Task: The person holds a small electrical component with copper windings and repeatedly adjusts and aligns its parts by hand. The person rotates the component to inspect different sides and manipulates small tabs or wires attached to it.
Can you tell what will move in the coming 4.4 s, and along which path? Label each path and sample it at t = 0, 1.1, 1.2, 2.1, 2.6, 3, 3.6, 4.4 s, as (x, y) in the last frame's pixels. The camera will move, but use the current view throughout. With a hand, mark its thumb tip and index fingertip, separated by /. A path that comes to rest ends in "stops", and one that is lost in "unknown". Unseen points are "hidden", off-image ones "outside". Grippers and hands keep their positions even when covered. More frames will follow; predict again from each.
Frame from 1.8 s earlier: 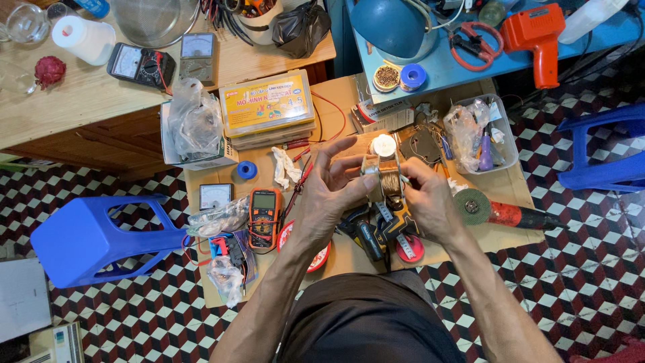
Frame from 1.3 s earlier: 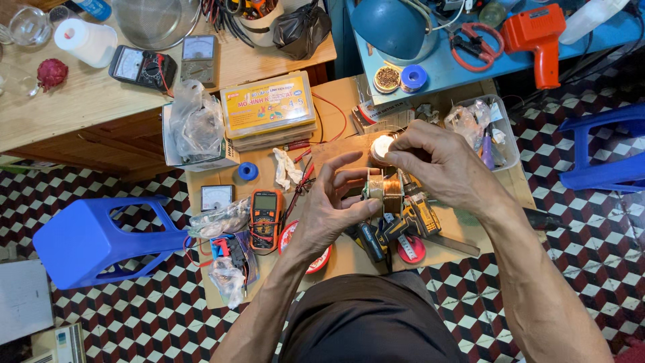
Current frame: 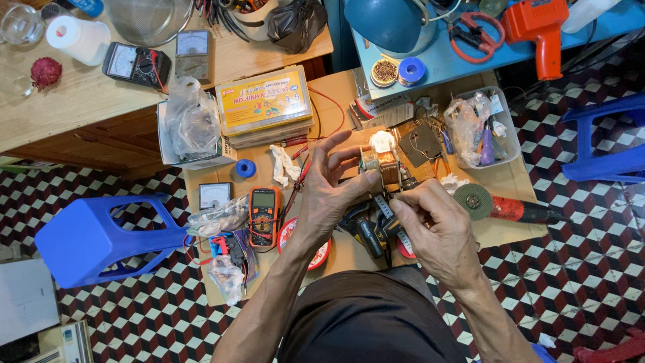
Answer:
small transformer bobbin with copper windings: (384, 174) (387, 170) (385, 172) (375, 179) (368, 176) (369, 196) (345, 306) outside
left hand: (374, 179)/(346, 134) (374, 182)/(349, 129) (374, 184)/(349, 130) (366, 192)/(343, 134) (368, 192)/(339, 135) (357, 204)/(342, 160) (331, 316)/(326, 272) outside/(301, 351)
right hand: (393, 206)/(396, 202) (390, 144)/(386, 144) (387, 138)/(387, 138) (383, 156)/(388, 148) (384, 183)/(387, 170) (378, 228)/(385, 223) (352, 348)/(357, 344) outside

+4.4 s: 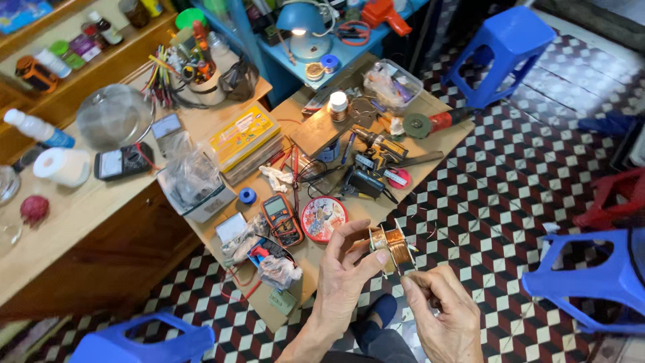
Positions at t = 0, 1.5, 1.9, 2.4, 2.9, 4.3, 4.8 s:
small transformer bobbin with copper windings: (391, 248) outside (223, 83) outside outside (218, 33) (224, 100)
left hand: (383, 255)/(368, 223) outside (181, 112)/(212, 27) outside outside (186, 16)/outside (200, 92)/(218, 63)
right hand: (404, 282)/(408, 276) outside (195, 205)/(212, 205) (103, 50)/(121, 47) (145, 34)/(160, 36) (160, 40)/(176, 45) (182, 157)/(194, 156)

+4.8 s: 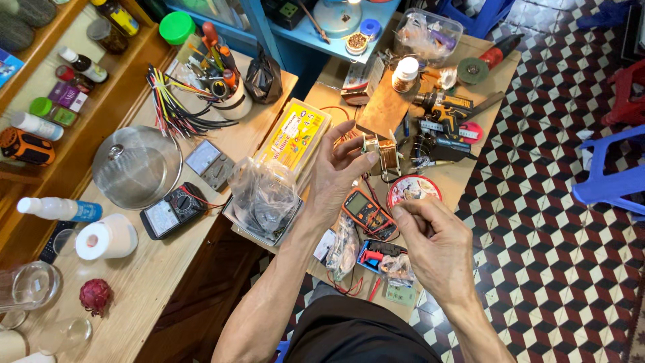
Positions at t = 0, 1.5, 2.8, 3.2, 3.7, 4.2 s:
small transformer bobbin with copper windings: (382, 155) (393, 234) (400, 225) (399, 250) (405, 268) (399, 253)
left hand: (374, 158)/(352, 124) (384, 254)/(368, 194) (391, 241)/(371, 183) (390, 269)/(377, 200) (390, 288)/(384, 218) (392, 275)/(380, 210)
right hand: (396, 213)/(398, 208) (403, 223)/(412, 219) (408, 219)/(400, 213) (417, 215)/(421, 208) (419, 242)/(422, 234) (416, 252)/(424, 249)

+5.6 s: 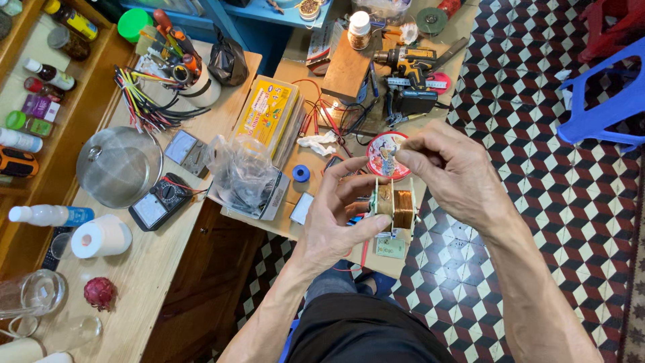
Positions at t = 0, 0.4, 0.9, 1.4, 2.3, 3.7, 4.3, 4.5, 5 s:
small transformer bobbin with copper windings: (394, 207) (383, 206) (388, 192) (383, 230) (382, 179) (433, 87) (453, 102) (460, 112) (456, 117)
left hand: (385, 223)/(366, 163) (381, 225)/(358, 165) (377, 210)/(351, 153) (372, 251)/(353, 185) (374, 191)/(347, 141) (437, 96)/(386, 70) (455, 111)/(397, 89) (465, 123)/(404, 99) (458, 126)/(402, 100)
right hand: (403, 157)/(406, 154) (398, 201)/(399, 190) (403, 236)/(402, 230) (393, 188)/(396, 181) (399, 216)/(401, 213) (469, 107)/(473, 104) (456, 127)/(449, 128) (444, 107)/(436, 108) (461, 77)/(464, 71)

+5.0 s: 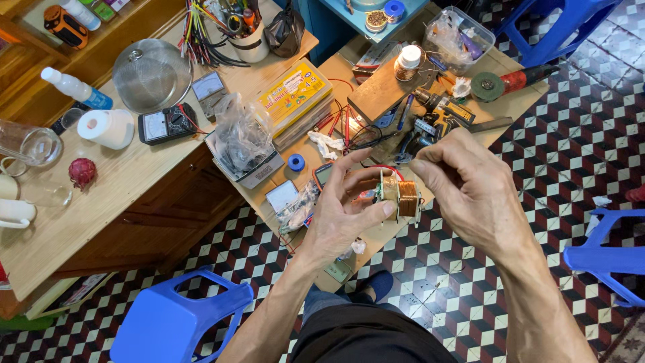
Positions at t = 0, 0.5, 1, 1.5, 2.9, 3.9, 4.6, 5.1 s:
small transformer bobbin with copper windings: (400, 198) (397, 183) (407, 216) (410, 196) (432, 236) (390, 191) (421, 173) (433, 229)
left hand: (389, 208)/(368, 154) (388, 193)/(364, 143) (398, 229)/(377, 170) (402, 210)/(375, 157) (423, 256)/(402, 186) (378, 197)/(363, 163) (410, 188)/(385, 133) (425, 242)/(404, 181)
right hand: (415, 164)/(424, 160) (405, 230)/(406, 228) (419, 186)/(425, 183) (422, 241)/(422, 237) (436, 189)/(440, 189) (434, 255)/(435, 261) (437, 228)/(434, 227) (439, 185)/(438, 183)

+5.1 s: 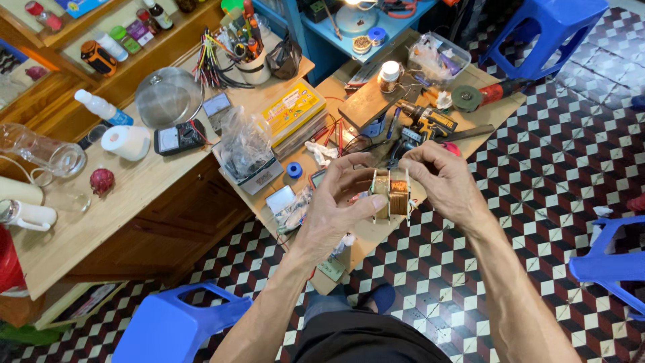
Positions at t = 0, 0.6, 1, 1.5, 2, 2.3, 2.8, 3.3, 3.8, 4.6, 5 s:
small transformer bobbin with copper windings: (392, 196) (388, 217) (378, 218) (396, 167) (416, 141) (398, 122) (383, 104) (376, 99) (386, 97) (398, 115) (404, 114)
left hand: (381, 203)/(368, 158) (378, 232)/(380, 192) (370, 236)/(370, 193) (397, 181)/(381, 153) (419, 152)/(395, 134) (397, 124)/(378, 116) (375, 100)/(363, 98) (367, 96)/(353, 97) (378, 95)/(367, 94) (397, 118)/(382, 110) (402, 119)/(386, 110)
right hand: (405, 165)/(405, 165) (398, 187)/(402, 185) (387, 202)/(394, 197) (413, 178)/(415, 174) (446, 148)/(445, 146) (430, 130)/(433, 129) (408, 130)/(411, 133) (402, 126)/(403, 132) (402, 122)/(399, 127) (408, 93)/(411, 92) (421, 123)/(421, 124)

